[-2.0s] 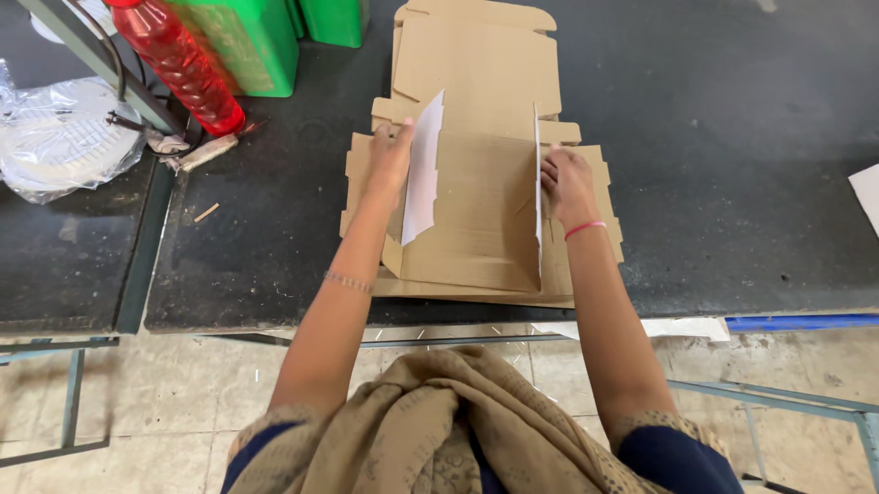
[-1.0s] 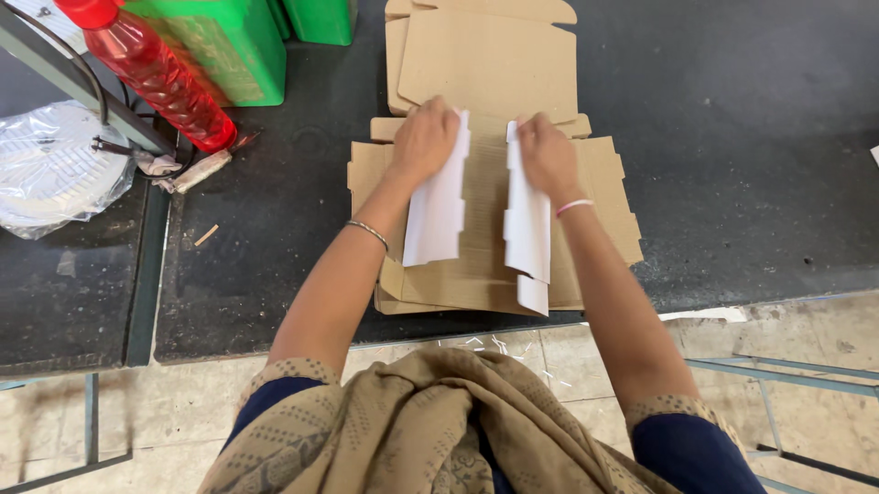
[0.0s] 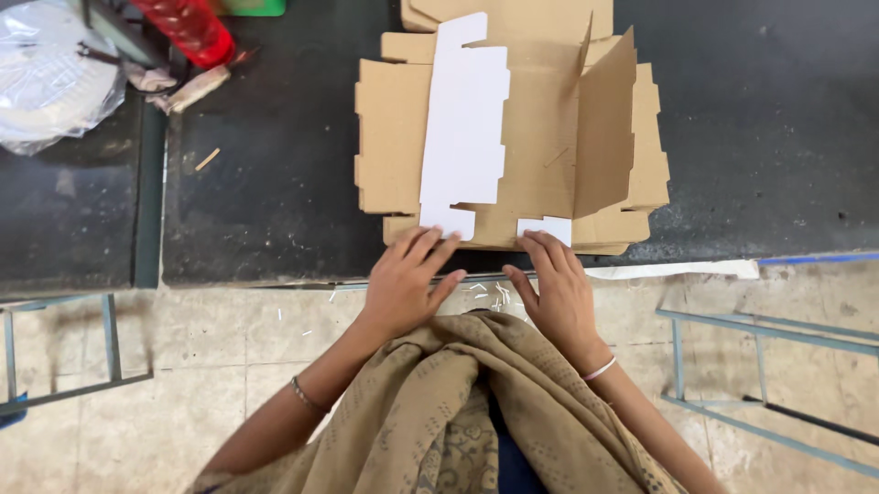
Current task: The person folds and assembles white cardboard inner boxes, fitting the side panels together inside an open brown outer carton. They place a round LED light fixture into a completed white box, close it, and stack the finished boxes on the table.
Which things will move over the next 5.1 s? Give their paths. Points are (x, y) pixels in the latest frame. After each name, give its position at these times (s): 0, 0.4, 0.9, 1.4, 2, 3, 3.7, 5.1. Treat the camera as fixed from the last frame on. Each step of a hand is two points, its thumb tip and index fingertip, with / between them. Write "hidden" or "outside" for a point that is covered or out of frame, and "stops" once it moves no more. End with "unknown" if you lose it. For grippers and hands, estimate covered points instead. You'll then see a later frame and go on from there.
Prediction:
white and brown folding cardboard box: (522, 123) (503, 115) (502, 113) (510, 106) (518, 111) (513, 127) (555, 104) (530, 122)
left hand: (458, 273)/(452, 237) (461, 245)/(460, 210) (444, 198)/(440, 165) (365, 40)/(388, 37) (402, 17)/(430, 33) (446, 101)/(426, 48) (531, 189)/(522, 152) (485, 187)/(483, 171)
right hand: (506, 271)/(522, 239) (507, 236)/(530, 205) (518, 225)/(504, 205) (536, 198)/(533, 190) (526, 209)/(516, 199) (495, 229)/(512, 216) (552, 199)/(558, 188) (600, 184)/(601, 151)

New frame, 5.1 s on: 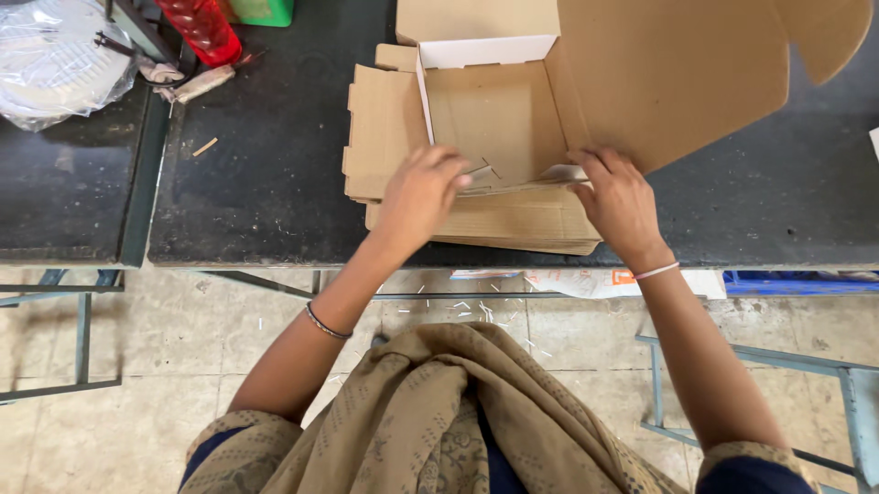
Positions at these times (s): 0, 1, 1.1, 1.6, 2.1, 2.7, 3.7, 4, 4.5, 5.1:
white and brown folding cardboard box: (501, 117) (503, 109) (505, 108) (503, 114) (481, 115) (457, 113) (457, 113) (457, 113) (457, 113) (497, 97)
round white LED light in plastic bag: (62, 58) (62, 58) (62, 58) (62, 58) (62, 58) (92, 58) (217, 160) (296, 159) (552, 89) (482, 131)
left hand: (463, 182)/(462, 169) (489, 161)/(483, 135) (487, 156)/(491, 130) (523, 188)/(499, 185) (559, 194)/(550, 150) (75, 66)/(62, 119) (195, 185)/(176, 161) (245, 151)/(236, 141) (188, 147)/(187, 140) outside
right hand: (570, 189)/(570, 158) (564, 167)/(545, 137) (564, 163)/(542, 121) (527, 191)/(535, 170) (582, 123)/(571, 121) (396, 152)/(379, 143) (268, 154)/(289, 149) (330, 153)/(360, 137) (587, 120)/(644, 108) (643, 42)/(688, 22)

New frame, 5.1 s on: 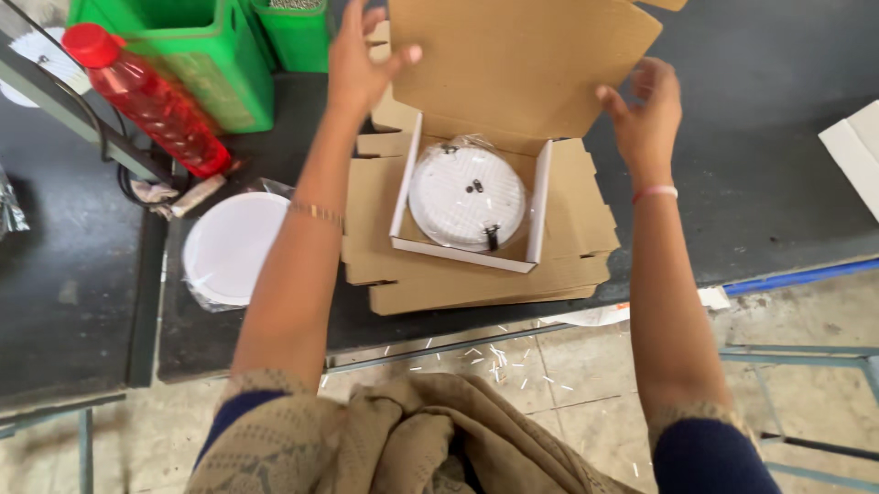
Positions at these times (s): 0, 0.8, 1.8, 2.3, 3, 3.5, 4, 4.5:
white and brown folding cardboard box: (478, 172) (486, 197) (486, 130) (489, 123) (480, 116) (492, 130) (485, 130) (500, 133)
left hand: (423, 46)/outside (399, 206)/(423, 172) (422, 86)/(398, 56) (417, 9)/(403, 25) (415, 100)/(407, 82) (507, 60)/(483, 27) (520, 113)/(499, 56) (494, 137)/(484, 69)
right hand: (598, 96)/(635, 73) (570, 190)/(552, 170) (595, 102)/(609, 71) (617, 55)/(616, 45) (587, 122)/(598, 107) (570, 131)/(594, 142) (441, 214)/(458, 216) (398, 263)/(402, 273)

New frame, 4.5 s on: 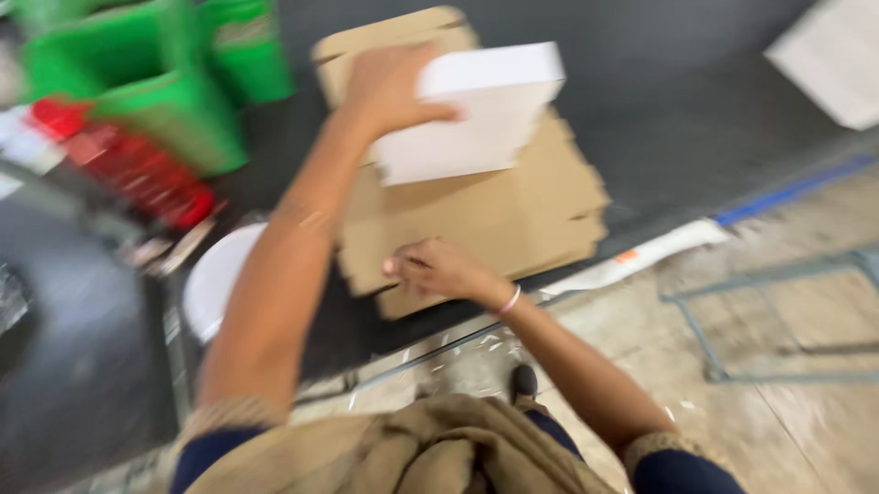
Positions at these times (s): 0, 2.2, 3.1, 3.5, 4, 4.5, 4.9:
white and brown folding cardboard box: (470, 206) (433, 189) (454, 188) (462, 179) (465, 180) (452, 183) (454, 182)
left hand: (463, 123)/(440, 60) (360, 286)/(323, 279) (398, 273)/(336, 268) (395, 268)/(333, 265) (410, 301)/(388, 279) (497, 270)/(459, 241) (365, 174)/(373, 183)

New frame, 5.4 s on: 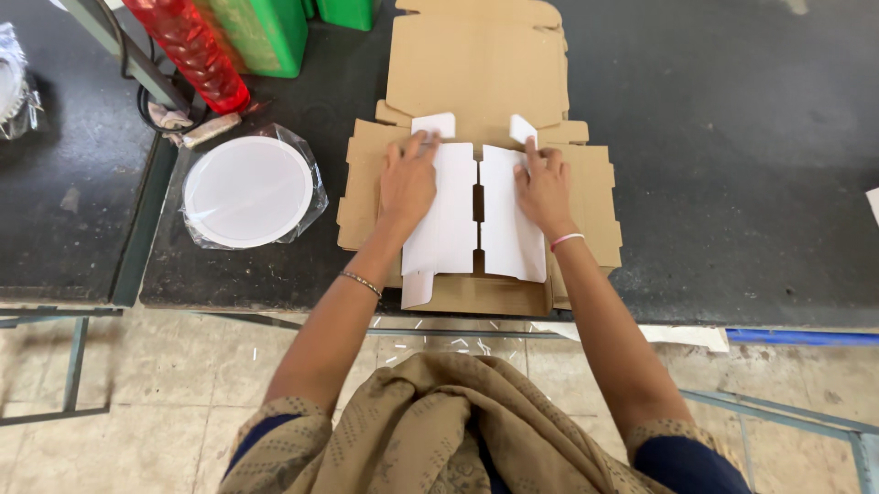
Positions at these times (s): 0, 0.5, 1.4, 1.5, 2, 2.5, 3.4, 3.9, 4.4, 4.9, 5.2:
white and brown folding cardboard box: (478, 178) (474, 184) (474, 195) (474, 192) (479, 181) (492, 178) (498, 196) (494, 196) (521, 184) (528, 181) (468, 181)
left hand: (430, 166)/(436, 131) (409, 92)/(414, 118) (440, 320)/(440, 284) (430, 304)/(441, 269) (353, 259)/(350, 231) (399, 93)/(431, 103) (438, 163)/(428, 147) (428, 169)/(412, 135) (496, 255)/(484, 218) (478, 243)/(466, 222) (415, 150)/(418, 132)
right hand: (515, 166)/(528, 135) (543, 103)/(529, 128) (492, 343)/(498, 320) (497, 338)/(499, 317) (513, 272)/(501, 264) (520, 275)/(517, 266) (481, 290)/(456, 267) (458, 289)/(481, 271) (516, 267)/(517, 251) (502, 264)/(504, 248) (587, 212)/(569, 188)

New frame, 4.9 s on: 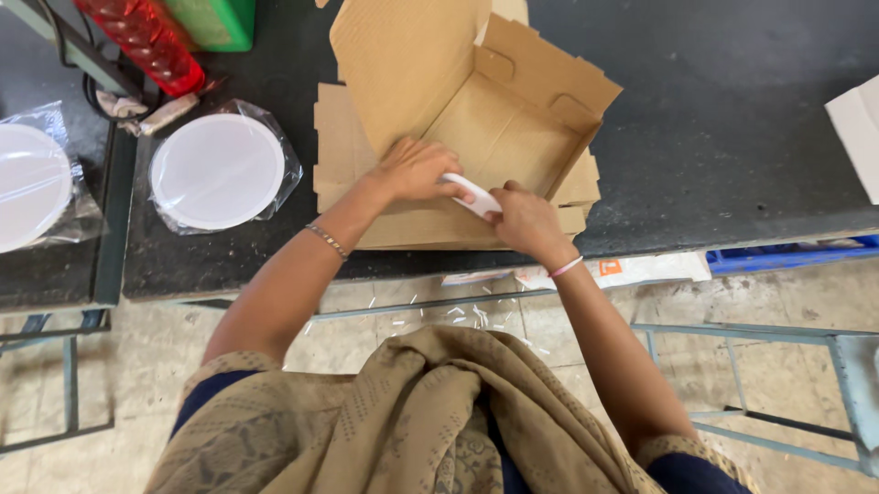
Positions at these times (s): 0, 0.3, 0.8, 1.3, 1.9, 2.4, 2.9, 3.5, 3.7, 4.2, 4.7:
white and brown folding cardboard box: (501, 130) (441, 139) (460, 149) (475, 140) (467, 124) (467, 133) (457, 135) (463, 144) (449, 146) (453, 126) (446, 120)
round white LED light in plastic bag: (217, 170) (217, 170) (217, 170) (217, 170) (217, 170) (217, 170) (217, 170) (256, 154) (226, 120) (454, 140) (444, 152)
left hand: (459, 200)/(445, 182) (384, 111)/(384, 92) (459, 225)/(459, 224) (509, 234)/(466, 233) (460, 186)/(452, 162) (494, 197)/(468, 202) (545, 190)/(530, 157) (222, 162)/(191, 173) (207, 138)/(145, 123) (444, 185)/(475, 162) outside
right hand: (486, 217)/(486, 201) (561, 151)/(542, 128) (541, 210)/(544, 198) (562, 198)/(544, 183) (533, 176)/(504, 142) (499, 207)/(505, 181) (534, 133)/(517, 117) (526, 160)/(518, 145) (515, 190)/(513, 173) (567, 174)/(561, 162) outside

